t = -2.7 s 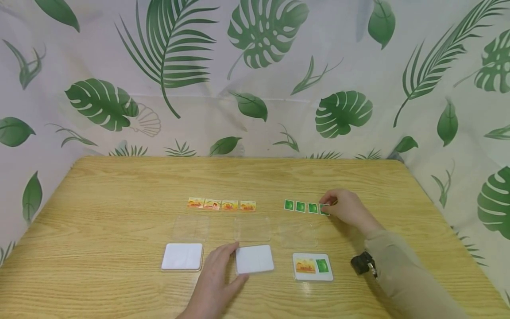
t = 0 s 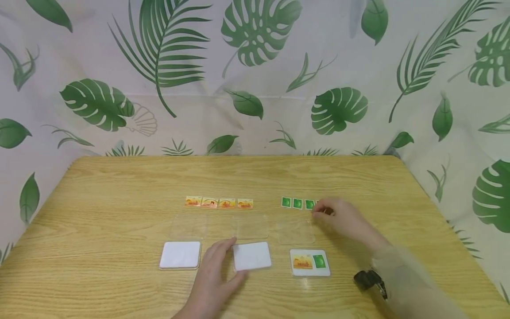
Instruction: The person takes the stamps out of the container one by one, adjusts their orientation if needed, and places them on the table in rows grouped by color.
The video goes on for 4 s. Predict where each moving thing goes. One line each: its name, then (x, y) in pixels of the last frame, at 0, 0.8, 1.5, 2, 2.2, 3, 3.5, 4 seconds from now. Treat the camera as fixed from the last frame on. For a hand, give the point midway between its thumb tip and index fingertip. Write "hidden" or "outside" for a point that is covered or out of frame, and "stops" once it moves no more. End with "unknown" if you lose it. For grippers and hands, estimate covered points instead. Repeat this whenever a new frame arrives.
orange-yellow stamp: (302, 262) (302, 262) (302, 263) (303, 260) (304, 257) (303, 253) (298, 225) (273, 204)
left hand: (252, 247) (295, 249) (303, 248) stops
right hand: (315, 210) (304, 244) (304, 247) (303, 247) (303, 246) (304, 239) (299, 215) (276, 196)

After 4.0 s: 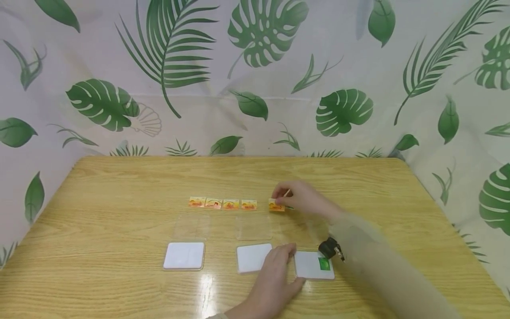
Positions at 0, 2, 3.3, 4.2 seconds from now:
orange-yellow stamp: (277, 206) (264, 205) stops
right hand: (280, 197) (271, 197) (319, 241) (323, 254)

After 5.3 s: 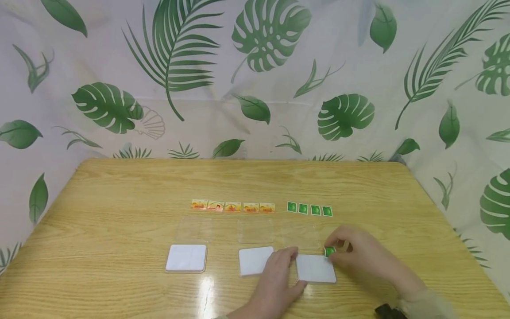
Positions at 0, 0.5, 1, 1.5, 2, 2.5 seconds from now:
green stamp: (329, 252) (337, 218) (339, 212) stops
right hand: (327, 244) (335, 215) (337, 207) (336, 207) (340, 202) (344, 207)

